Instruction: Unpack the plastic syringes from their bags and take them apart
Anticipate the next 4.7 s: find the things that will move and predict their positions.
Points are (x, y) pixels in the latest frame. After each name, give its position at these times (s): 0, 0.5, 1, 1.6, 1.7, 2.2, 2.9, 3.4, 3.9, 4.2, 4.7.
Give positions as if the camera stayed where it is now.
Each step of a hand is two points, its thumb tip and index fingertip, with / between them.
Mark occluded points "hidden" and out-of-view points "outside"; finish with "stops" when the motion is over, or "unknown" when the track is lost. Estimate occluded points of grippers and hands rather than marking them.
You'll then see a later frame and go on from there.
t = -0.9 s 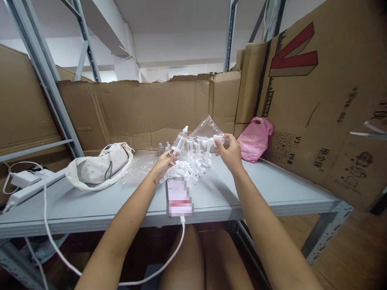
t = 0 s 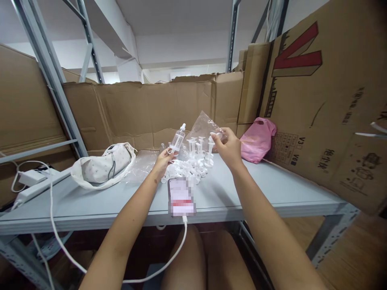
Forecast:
clear plastic syringe: (178, 140) (178, 141) (176, 141) (181, 154) (182, 159) hidden hidden hidden hidden hidden hidden
clear plastic bag: (201, 130) (201, 131) (196, 127) (242, 108) (243, 108) (204, 141) (189, 146) (189, 149) (189, 152) (189, 157) (189, 157)
left hand: (176, 153)/(174, 149) (176, 154)/(174, 149) (175, 154)/(172, 149) (174, 161)/(176, 153) (176, 163)/(178, 157) (177, 166)/(178, 161) (170, 148)/(171, 149) (168, 149)/(166, 146) (170, 149)/(169, 151) (168, 146)/(171, 152) (167, 145)/(171, 153)
right hand: (213, 134)/(216, 132) (216, 133)/(216, 136) (208, 126)/(208, 127) (270, 111)/(269, 115) (275, 112)/(274, 117) (230, 139)/(233, 143) (211, 149)/(216, 152) (211, 148)/(213, 150) (212, 147)/(212, 151) (212, 148)/(211, 155) (212, 147)/(211, 155)

